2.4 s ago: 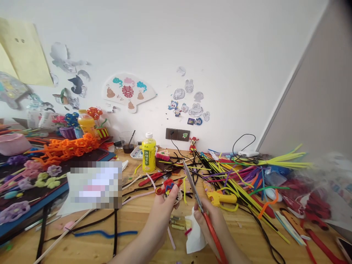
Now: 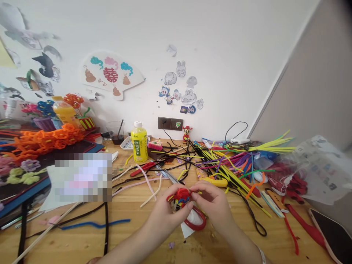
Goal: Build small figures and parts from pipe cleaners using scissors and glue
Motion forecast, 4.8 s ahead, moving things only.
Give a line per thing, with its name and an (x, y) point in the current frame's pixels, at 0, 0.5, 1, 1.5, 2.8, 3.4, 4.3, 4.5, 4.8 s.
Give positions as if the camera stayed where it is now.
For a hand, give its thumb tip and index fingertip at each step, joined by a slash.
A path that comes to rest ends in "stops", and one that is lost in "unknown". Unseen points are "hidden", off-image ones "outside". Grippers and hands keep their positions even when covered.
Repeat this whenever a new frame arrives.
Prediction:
small pipe cleaner figure with red hat: (181, 198) (179, 193) (180, 194) (180, 194) (181, 198) (178, 190) (180, 190) (179, 188) (177, 185)
left hand: (191, 202)/(191, 197) (189, 197)/(187, 193) (190, 198)/(188, 194) (191, 198)/(188, 194) (192, 202)/(192, 196) (189, 194)/(189, 190) (190, 198)/(187, 189) (189, 195)/(185, 189) (186, 191)/(182, 185)
right hand: (192, 195)/(189, 192) (195, 193)/(192, 190) (196, 193)/(191, 190) (196, 194)/(192, 190) (194, 194)/(192, 192) (194, 190)/(191, 188) (189, 185)/(191, 190) (193, 182)/(190, 189) (196, 179)/(193, 184)

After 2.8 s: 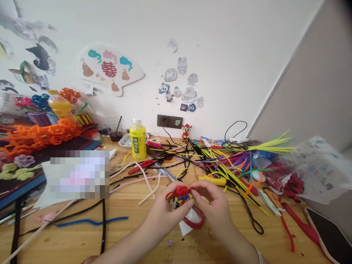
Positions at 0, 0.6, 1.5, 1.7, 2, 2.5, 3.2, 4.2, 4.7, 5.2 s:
small pipe cleaner figure with red hat: (180, 196) (177, 188) (179, 188) (178, 186) (176, 183) (178, 185) (175, 182) (172, 177) (171, 173) (171, 172)
yellow hot glue gun: (213, 180) (213, 180) (213, 180) (213, 180) (213, 180) (213, 180) (213, 180) (206, 182) (222, 171) (214, 181)
left hand: (192, 201)/(191, 194) (188, 192)/(188, 188) (189, 196)/(185, 187) (188, 193)/(184, 187) (185, 189)/(181, 183) (188, 191)/(182, 181) (186, 188)/(180, 184) (181, 183)/(176, 180) (176, 179)/(169, 170) (175, 180)/(170, 168)
right hand: (193, 192)/(191, 190) (194, 189)/(190, 186) (189, 184)/(190, 189) (192, 180)/(189, 187) (195, 177)/(192, 183) (192, 183)/(191, 186) (192, 184)/(191, 188) (215, 184)/(208, 177) (215, 174)/(210, 172) (208, 186)/(205, 185)

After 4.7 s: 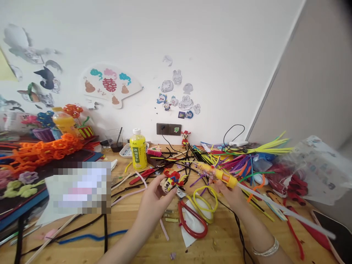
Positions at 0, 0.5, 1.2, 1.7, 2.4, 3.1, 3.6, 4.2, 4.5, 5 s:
small pipe cleaner figure with red hat: (172, 181) (172, 180) (172, 180) (171, 181) (172, 180) (174, 182) (178, 187) stops
yellow hot glue gun: (221, 177) (214, 187) (214, 188) (215, 186) (215, 185) (206, 193) (220, 193) stops
left hand: (176, 187)/(170, 179) (176, 188)/(170, 176) (176, 189)/(172, 177) (177, 188)/(171, 176) (175, 187)/(170, 176) (180, 189)/(175, 179) (184, 194)/(177, 182) stops
right hand: (215, 180)/(210, 178) (208, 192)/(206, 192) (208, 193)/(208, 190) (208, 192)/(208, 188) (209, 190)/(208, 187) (198, 191)/(196, 191) (192, 192)/(193, 194) (193, 191)/(194, 192) (193, 192)/(193, 194) (191, 193)/(193, 197)

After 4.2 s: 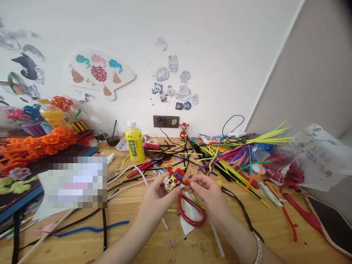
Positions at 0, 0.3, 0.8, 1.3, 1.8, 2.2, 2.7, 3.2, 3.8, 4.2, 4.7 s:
small pipe cleaner figure with red hat: (175, 180) (174, 179) (175, 179) (175, 180) (177, 180) (177, 180) (176, 180) (176, 183) (177, 183) (178, 182) (181, 192)
left hand: (182, 186)/(175, 175) (181, 185)/(176, 175) (182, 187)/(175, 175) (182, 187)/(175, 175) (183, 188)/(176, 175) (185, 189)/(176, 176) (185, 188)/(177, 176) (186, 187)/(180, 179) (187, 188)/(180, 180) (186, 190)/(179, 178) (187, 198)/(186, 190)
right hand: (190, 183)/(192, 183) (190, 184)/(191, 185) (189, 185)/(191, 188) (190, 183)/(191, 187) (189, 183)/(192, 187) (190, 183)/(193, 187) (194, 182)/(192, 185) (190, 183)/(189, 188) (190, 180)/(189, 189) (197, 175)/(190, 181) (195, 178)/(190, 182)

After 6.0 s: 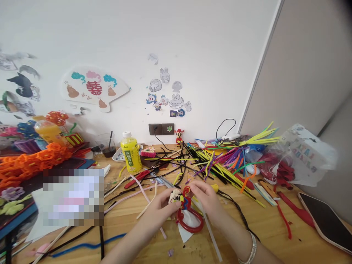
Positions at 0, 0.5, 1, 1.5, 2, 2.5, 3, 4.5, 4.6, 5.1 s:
small pipe cleaner figure with red hat: (180, 198) (182, 201) (176, 195) (161, 185) (160, 182) (154, 181) (151, 177) (156, 183) stops
scissors with red and yellow handles: (187, 210) (187, 210) (187, 210) (187, 210) (181, 196) (187, 181) (186, 184) (191, 184) stops
yellow hot glue gun: (214, 188) (214, 188) (196, 189) (195, 184) (198, 189) stops
left hand: (184, 201)/(184, 198) (186, 207)/(185, 195) (176, 193)/(176, 190) (162, 181)/(161, 178) (161, 179)/(160, 175) (155, 176)/(156, 171) (149, 173)/(150, 167) (153, 179)/(153, 169) (151, 177)/(153, 168) (154, 179)/(156, 170)
right hand: (189, 185)/(187, 192) (188, 186)/(189, 196) (199, 181)/(197, 183) (208, 197)/(196, 189) (195, 214)/(184, 196) (196, 190)/(191, 172) (187, 195)/(191, 175) (195, 191)/(192, 168) stops

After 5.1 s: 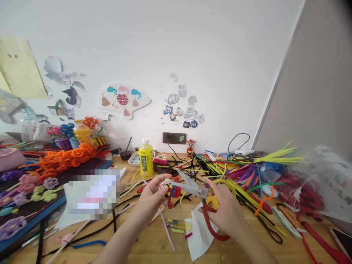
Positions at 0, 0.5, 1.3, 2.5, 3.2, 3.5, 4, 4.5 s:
small pipe cleaner figure with red hat: (171, 190) (172, 189) (171, 189) (173, 194) (175, 200) (175, 203) (174, 199) (173, 198)
left hand: (170, 185)/(171, 177) (170, 182)/(172, 177) (171, 185)/(171, 178) (173, 190)/(177, 179) (173, 195)/(178, 184) (173, 199)/(178, 186) (173, 196)/(177, 183) (172, 194)/(177, 182)
right hand: (206, 205)/(205, 179) (207, 202)/(208, 177) (212, 199)/(208, 179) (208, 200)/(209, 178) (208, 207)/(205, 180) (207, 217)/(205, 183) (207, 206)/(209, 179) (206, 204)/(210, 179)

